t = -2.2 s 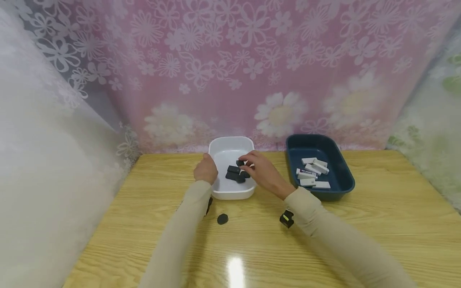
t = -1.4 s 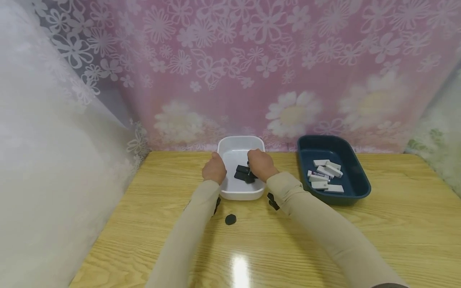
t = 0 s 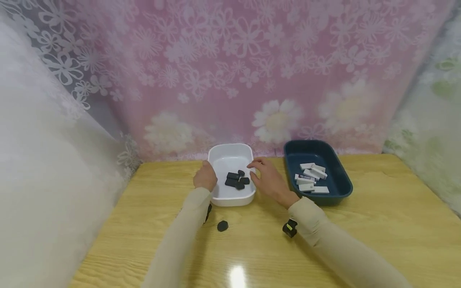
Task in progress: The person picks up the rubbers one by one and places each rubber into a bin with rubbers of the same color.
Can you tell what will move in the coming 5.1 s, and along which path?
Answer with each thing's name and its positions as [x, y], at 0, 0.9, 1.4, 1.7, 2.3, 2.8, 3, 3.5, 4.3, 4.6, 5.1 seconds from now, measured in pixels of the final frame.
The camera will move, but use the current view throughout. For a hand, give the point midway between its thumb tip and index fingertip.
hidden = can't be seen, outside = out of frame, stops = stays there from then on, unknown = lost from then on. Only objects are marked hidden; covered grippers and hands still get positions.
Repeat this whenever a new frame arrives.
irregular black rubber: hidden hidden [198, 220] [198, 220] [197, 221] [195, 206] [205, 186] [225, 174] [223, 178] stops
left hand: [214, 171] [215, 170] [211, 165] [198, 195] [204, 222] [203, 207] [213, 188] [229, 177] [228, 176] [208, 174] [211, 209]
right hand: [253, 170] [256, 159] stops

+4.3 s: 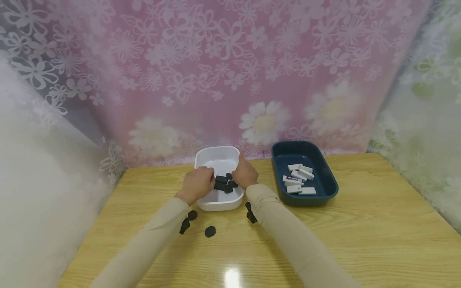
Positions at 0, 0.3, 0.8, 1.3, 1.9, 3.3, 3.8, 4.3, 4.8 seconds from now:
rounded black rubber: [192, 215] [192, 215] [191, 214] [187, 210] [201, 180] [208, 189] stops
oval black rubber: [210, 231] [210, 231] [210, 231] [210, 231] [210, 231] [210, 231] [210, 231] [211, 230] [206, 207]
left hand: [215, 179] [194, 178] [198, 214] [193, 210] [206, 184] [210, 194] [215, 229] [217, 230] [213, 209]

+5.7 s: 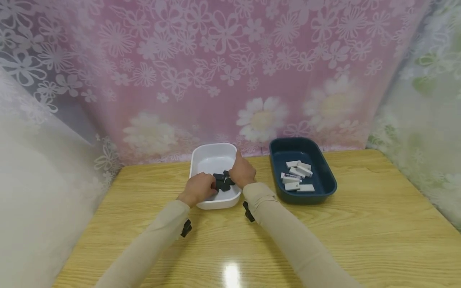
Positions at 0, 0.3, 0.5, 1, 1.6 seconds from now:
left hand: [219, 191] [220, 192] [220, 191] [220, 188] [214, 164]
right hand: [240, 161] [240, 161] [240, 162] [241, 157] [266, 142]

